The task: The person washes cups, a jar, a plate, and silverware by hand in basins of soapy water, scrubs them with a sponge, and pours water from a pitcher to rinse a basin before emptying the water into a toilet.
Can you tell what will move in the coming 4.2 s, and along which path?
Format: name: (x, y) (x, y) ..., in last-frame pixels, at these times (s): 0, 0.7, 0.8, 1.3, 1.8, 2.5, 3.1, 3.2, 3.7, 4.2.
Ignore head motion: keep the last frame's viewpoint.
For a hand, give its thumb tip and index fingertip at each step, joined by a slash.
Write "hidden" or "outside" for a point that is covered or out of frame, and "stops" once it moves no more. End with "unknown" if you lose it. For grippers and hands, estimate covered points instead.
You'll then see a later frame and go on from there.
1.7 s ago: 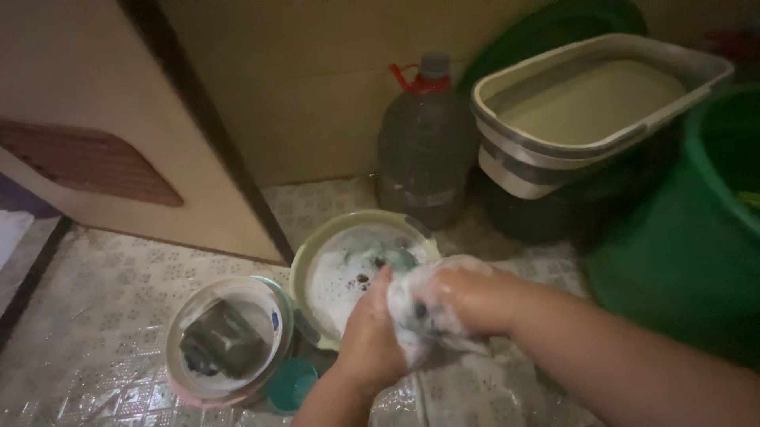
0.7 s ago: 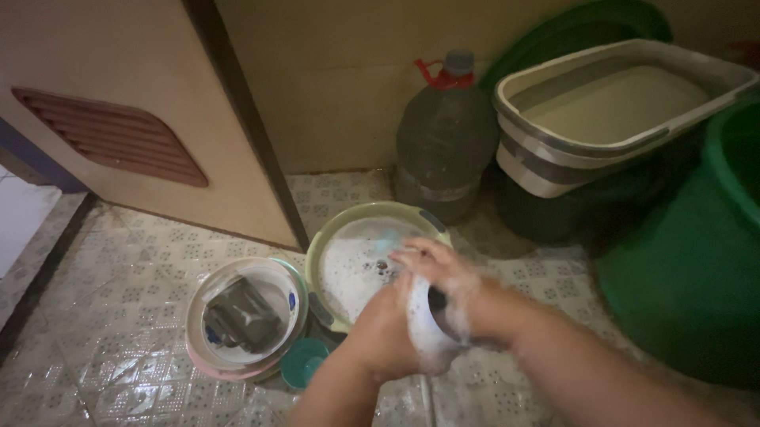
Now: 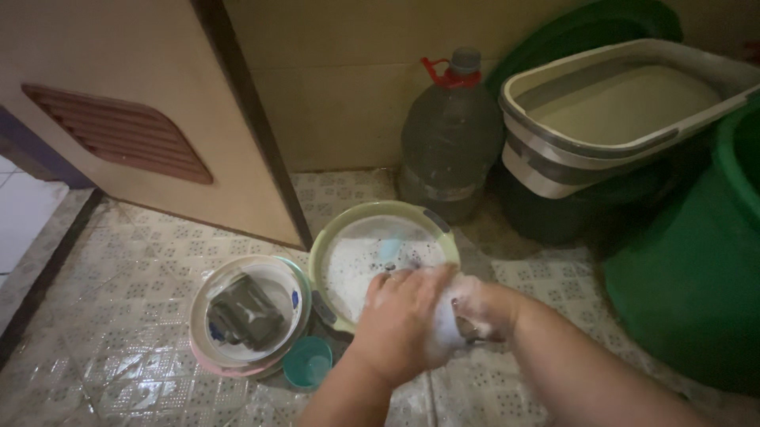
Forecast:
light blue plastic cup: (442, 320) (432, 307) (438, 314) (381, 283) (384, 284) (385, 238) (399, 295) (398, 288) (387, 243) (375, 291)
green and yellow scrubbing sponge: (467, 323) (442, 239) (420, 247) (489, 285) (449, 276) (461, 270) (462, 275) (462, 276) (462, 272) (456, 267)
left hand: (457, 338)/(448, 262) (451, 354)/(397, 277) (454, 357)/(400, 279) (402, 276)/(344, 250) (402, 301)/(362, 272) (378, 215)/(387, 231) (396, 315)/(389, 278) (400, 319)/(387, 278) (373, 218)/(389, 237) (377, 303)/(364, 276)
right hand: (425, 304)/(405, 301) (469, 246)/(442, 221) (445, 251)/(422, 238) (496, 271)/(483, 242) (452, 268)/(451, 261) (463, 230)/(454, 236) (459, 238)/(452, 253) (458, 239)/(451, 254) (462, 227)/(453, 238) (453, 228)/(447, 235)

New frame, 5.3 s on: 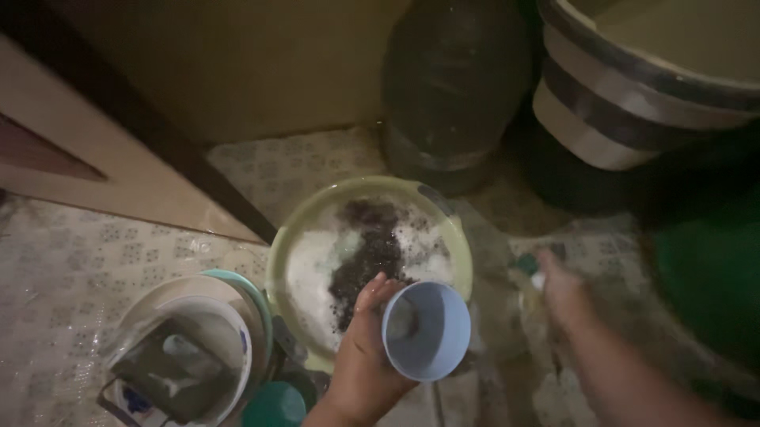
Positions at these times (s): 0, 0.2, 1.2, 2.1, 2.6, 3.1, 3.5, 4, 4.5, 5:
light blue plastic cup: (425, 330) (422, 304) (377, 288) (426, 418) outside outside (271, 344) (337, 401) outside outside
green and yellow scrubbing sponge: (531, 285) (526, 292) (513, 310) (461, 342) (512, 407) (477, 383) (347, 344) (438, 270) (445, 308) (392, 354)
left hand: (438, 365)/(383, 275) (434, 342)/(380, 266) (354, 261)/(391, 281) outside/(402, 316) outside/(443, 383) outside/(404, 371) (301, 341)/(291, 302) (280, 351)/(374, 302) (352, 375)/(295, 278) (183, 345)/(169, 365)
right hand: (533, 249)/(532, 259) (530, 265)/(523, 297) (505, 305)/(516, 276) (490, 392)/(462, 304) (441, 358)/(398, 351) (408, 368)/(387, 341) (340, 405)/(315, 299) (383, 297)/(404, 252) (383, 331)/(431, 230) (408, 300)/(349, 324)

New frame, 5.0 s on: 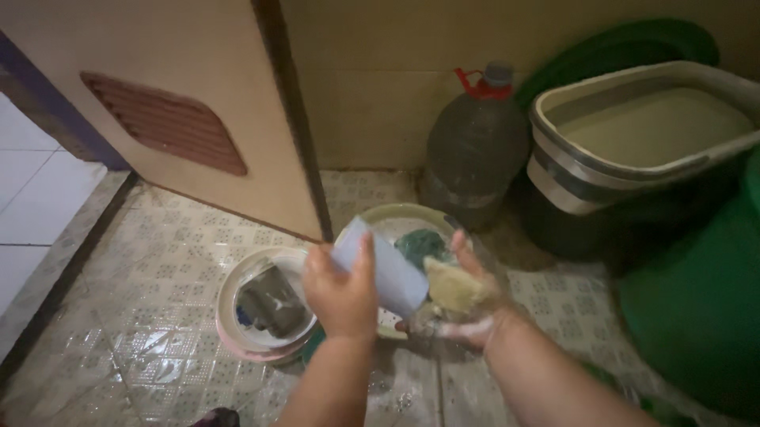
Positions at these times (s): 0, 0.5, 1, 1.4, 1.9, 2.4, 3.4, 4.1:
light blue plastic cup: (382, 267) (386, 338) (363, 363) (379, 351) stops
pale turquoise mug with handle: (386, 263) (386, 263) (386, 263) (391, 261) (396, 258) (401, 256) (394, 283) (430, 251)
green and yellow scrubbing sponge: (439, 273) (452, 279) (423, 306) (424, 304) (498, 278) (496, 332) (504, 330) (523, 286)
left hand: (359, 236)/(339, 254) (403, 378)/(397, 369) (361, 394)/(360, 389) (389, 310)/(381, 294) (431, 298)/(432, 274) (419, 271)/(403, 264) (402, 306)/(409, 283) (408, 233)/(431, 235)
right hand: (453, 239)/(415, 262) (438, 286)/(454, 287) (409, 312)/(416, 301) (411, 311)/(430, 290) (494, 269)/(504, 270) (479, 346)/(488, 345) (487, 358)/(494, 342) (519, 287)/(520, 289)

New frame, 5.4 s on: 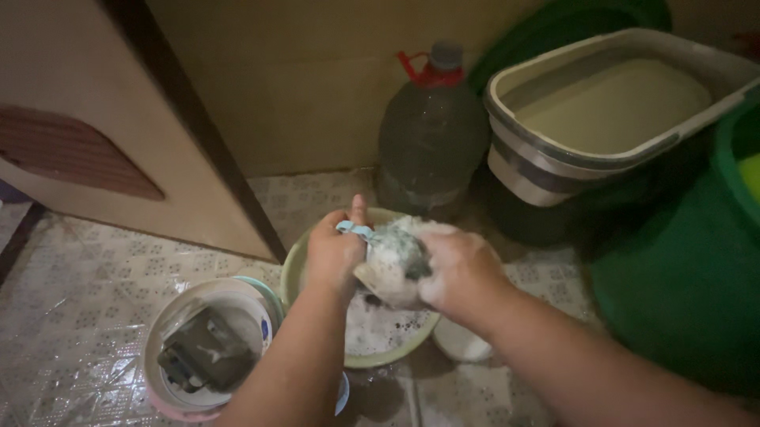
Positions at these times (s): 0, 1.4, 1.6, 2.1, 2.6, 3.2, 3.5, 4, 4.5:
pale turquoise mug with handle: (378, 251) (411, 264) (403, 256) (414, 248) (365, 269) (377, 347) (354, 291) (377, 399) (367, 417)
green and yellow scrubbing sponge: (400, 261) (424, 288) (419, 285) (443, 267) (382, 246) (363, 269) (402, 328) (384, 340) (382, 375)
left hand: (361, 199)/(367, 228) (414, 209)/(393, 223) (407, 196)/(385, 208) (397, 180)/(379, 193) (346, 261)/(331, 226) (337, 273)/(340, 247) (328, 266)/(317, 243) (356, 365)/(342, 347) (344, 389)/(350, 381)
right hand: (411, 283)/(406, 241) (397, 272)/(379, 253) (402, 267)/(385, 260) (418, 246)/(398, 245) (362, 258)/(405, 216) (365, 285)/(355, 278) (404, 280)/(398, 292) (388, 371)/(388, 345) (386, 400)/(395, 380)

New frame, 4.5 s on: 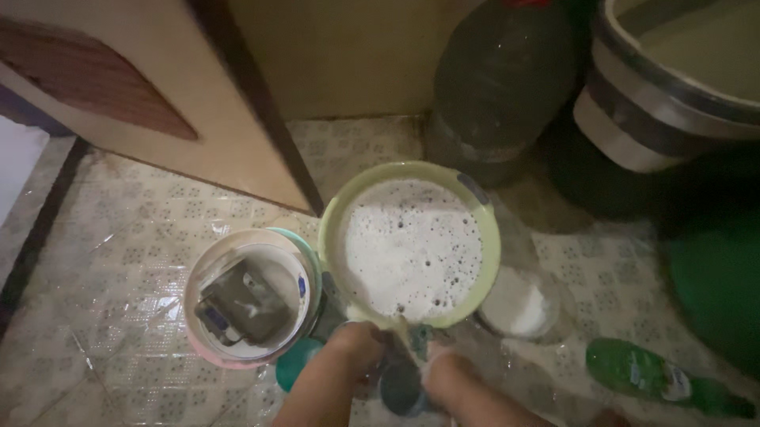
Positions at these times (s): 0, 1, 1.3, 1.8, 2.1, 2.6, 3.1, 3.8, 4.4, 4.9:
green and yellow scrubbing sponge: (416, 342) (511, 316) (511, 316) (511, 316) (511, 316) (511, 316) (499, 314) (484, 311) (489, 309) (502, 318)
bunch of metal silverware: hidden hidden hidden hidden hidden (416, 258) (404, 252) (441, 257) (442, 266) (442, 265)
left hand: (378, 355)/(383, 346) (392, 217)/(388, 213) (397, 248)/(379, 226) (415, 310)/(407, 299) (418, 286)/(412, 279) (384, 256)/(379, 241) (402, 247)/(412, 249) (448, 266)/(450, 261) (451, 272)/(451, 268) (447, 273)/(447, 270)
right hand: (421, 369)/(430, 348) (465, 255)/(457, 239) (441, 245)/(439, 227) (436, 298)/(430, 290) (438, 287)/(433, 283) (467, 238)/(458, 237) (447, 262)/(443, 242) (493, 321)/(497, 323) (497, 329)/(494, 330) (472, 332)/(470, 322)

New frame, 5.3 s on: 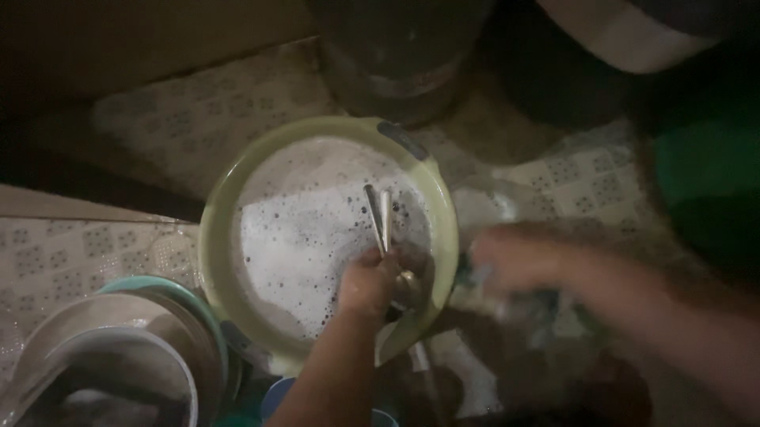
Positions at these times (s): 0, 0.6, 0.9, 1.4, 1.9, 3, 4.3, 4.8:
green and yellow scrubbing sponge: (493, 285) (481, 236) (500, 215) (375, 219) (327, 276) outside (317, 393) (294, 370)
bunch of metal silverware: (387, 247) (382, 242) (371, 245) (320, 238) (242, 279) outside (229, 390) (206, 393)
left hand: (395, 255)/(401, 255) (391, 245)/(396, 242) (383, 247)/(385, 228) (352, 239)/(359, 218) (275, 283)/(306, 254) outside/(206, 388) (246, 381)/(256, 359) (196, 375)/(229, 336)
right hand: (495, 285)/(490, 270) (479, 262)/(476, 230) (476, 226)/(467, 202) (372, 240)/(371, 194) (314, 312)/(324, 244) outside/(244, 370) (277, 425)/(288, 341) outside/(301, 342)

